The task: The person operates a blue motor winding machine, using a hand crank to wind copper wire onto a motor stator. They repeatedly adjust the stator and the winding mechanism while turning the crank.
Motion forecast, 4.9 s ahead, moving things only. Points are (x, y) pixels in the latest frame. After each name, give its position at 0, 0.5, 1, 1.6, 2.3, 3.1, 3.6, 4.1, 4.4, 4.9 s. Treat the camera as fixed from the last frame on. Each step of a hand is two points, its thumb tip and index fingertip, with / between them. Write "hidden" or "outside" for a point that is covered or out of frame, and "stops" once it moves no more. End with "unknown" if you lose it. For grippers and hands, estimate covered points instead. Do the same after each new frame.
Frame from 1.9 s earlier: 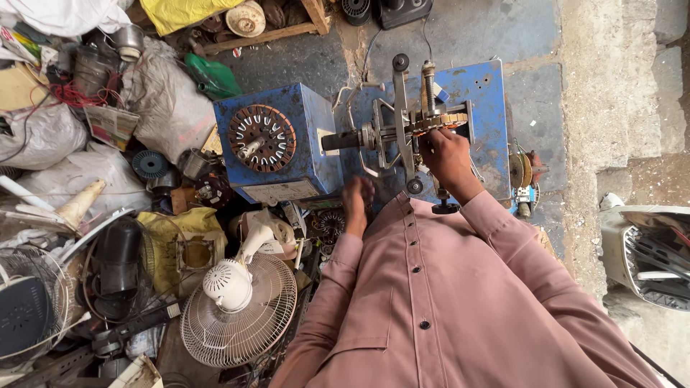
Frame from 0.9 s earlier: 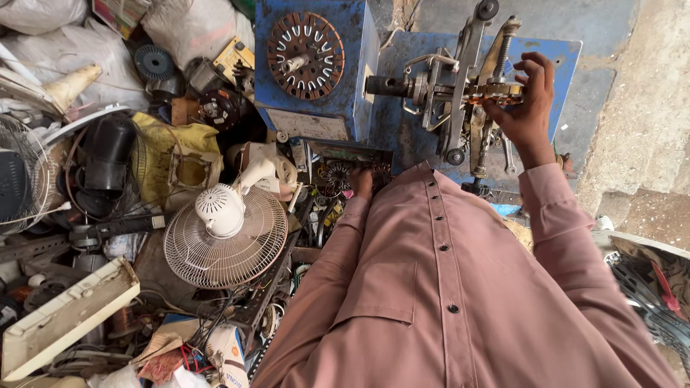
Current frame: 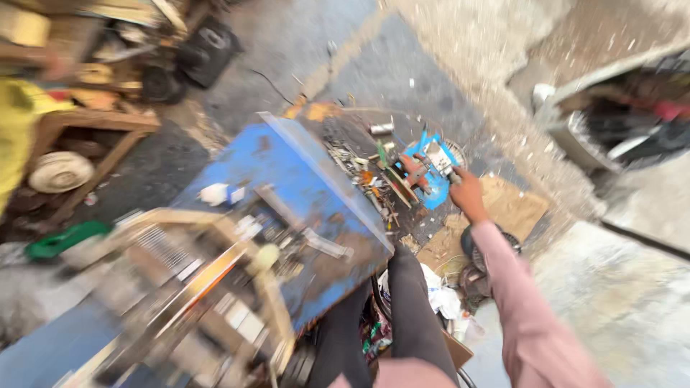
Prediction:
copper-wound stator with steel rim: (192, 293) (192, 293) (192, 293) (211, 249) (227, 237) (226, 244) (220, 254) (219, 255) (227, 252) (230, 246)
right hand: (456, 164)/(455, 149) (438, 163)/(446, 155) (277, 305)/(268, 293) (237, 261)/(221, 252) (250, 254)/(237, 251) (243, 261)/(229, 257) (234, 284)/(224, 283) (239, 282)/(229, 280) (247, 263)/(240, 262) (244, 246)/(233, 227)

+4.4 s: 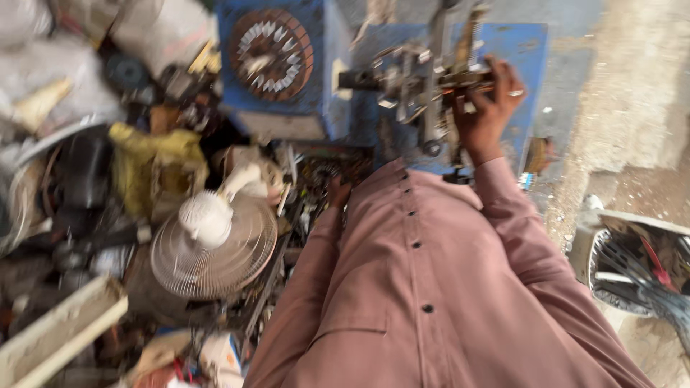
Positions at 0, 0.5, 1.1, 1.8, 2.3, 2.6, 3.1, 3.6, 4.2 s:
left hand: (355, 171)/(353, 164) (339, 167)/(344, 164) (364, 164)/(372, 156) (358, 159)/(364, 153) (330, 151)/(324, 145) (321, 159)/(312, 147) (328, 165)/(319, 148) (318, 159)/(311, 151) (330, 164)/(311, 145)
right hand: (458, 99)/(461, 94) (470, 88)/(501, 70) (464, 89)/(485, 61) (453, 89)/(472, 69) (453, 94)/(473, 69) (455, 88)/(476, 74) (461, 85)/(480, 72) (465, 88)/(485, 75) (465, 90)/(484, 75)

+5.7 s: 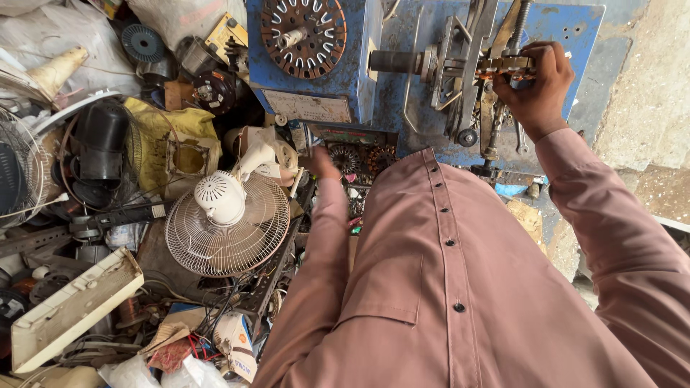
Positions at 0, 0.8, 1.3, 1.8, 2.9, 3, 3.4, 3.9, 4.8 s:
left hand: (308, 142)/(300, 136) (250, 58)/(257, 52) (249, 61)/(258, 57) (243, 50)/(252, 45) (242, 54)/(243, 49) (242, 55)/(243, 50) (242, 57)/(247, 50) stops
right hand: (502, 75)/(526, 60) (497, 74)/(524, 60) (493, 77)/(518, 58) stops

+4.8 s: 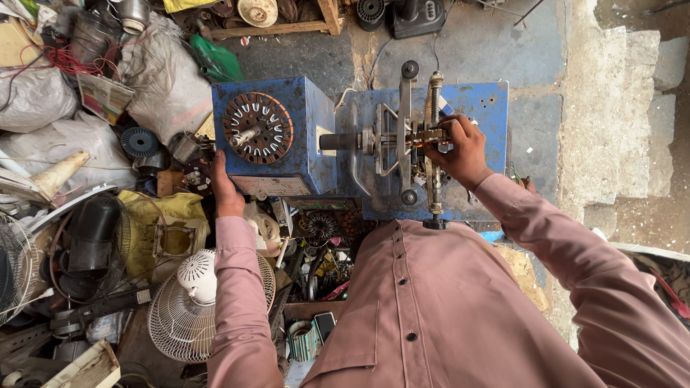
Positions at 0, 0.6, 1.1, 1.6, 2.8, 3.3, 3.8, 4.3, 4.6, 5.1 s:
left hand: (218, 153)/(226, 145) (225, 148)/(232, 142) (229, 144)/(240, 139) (227, 146)/(237, 141) (224, 150)/(234, 144) stops

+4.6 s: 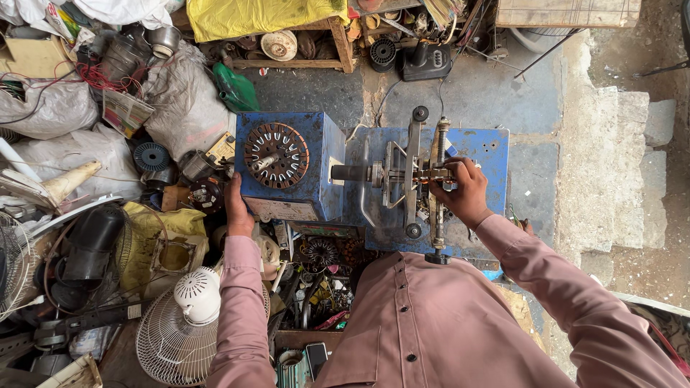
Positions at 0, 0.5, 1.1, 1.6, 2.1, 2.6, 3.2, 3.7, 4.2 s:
copper-wound stator with steel rim: (437, 174) (438, 173) (437, 175) (436, 177) (436, 180) (437, 185) (446, 183) (467, 188) (465, 194)
left hand: (234, 176)/(244, 170) (235, 175)/(244, 169) (234, 176)/(243, 169) (233, 179)/(243, 173) (234, 181)/(243, 174) (232, 182)/(239, 177) (236, 184)/(242, 178) (358, 196)/(359, 191) (446, 211)/(448, 212)
right hand: (431, 182)/(447, 168) (432, 181)/(447, 168) (432, 182)/(447, 169) (432, 185)/(447, 172) (431, 188)/(446, 175) (432, 190)/(446, 177) (437, 187)/(470, 164) (475, 198)/(495, 179) (493, 201)/(498, 192)

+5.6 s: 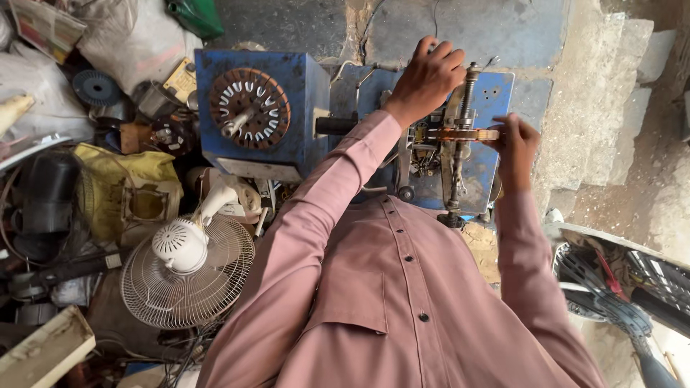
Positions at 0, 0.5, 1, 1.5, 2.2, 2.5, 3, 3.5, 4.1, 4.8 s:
copper-wound stator with steel rim: (466, 135) (452, 128) (438, 134) stops
left hand: (459, 74)/(453, 80) (454, 60)/(456, 61) (455, 61)/(460, 58) (444, 78)/(457, 57) (177, 117)/(187, 108) (169, 166)/(163, 172) (297, 200)/(317, 197) (334, 181)/(345, 189) (265, 179)/(274, 181) (192, 124)/(191, 117)
right hand: (492, 120)/(484, 121) (462, 114)/(475, 106) (444, 131)/(440, 123) (449, 116)/(442, 109) (461, 71)/(444, 86) (433, 97)/(435, 89) stops

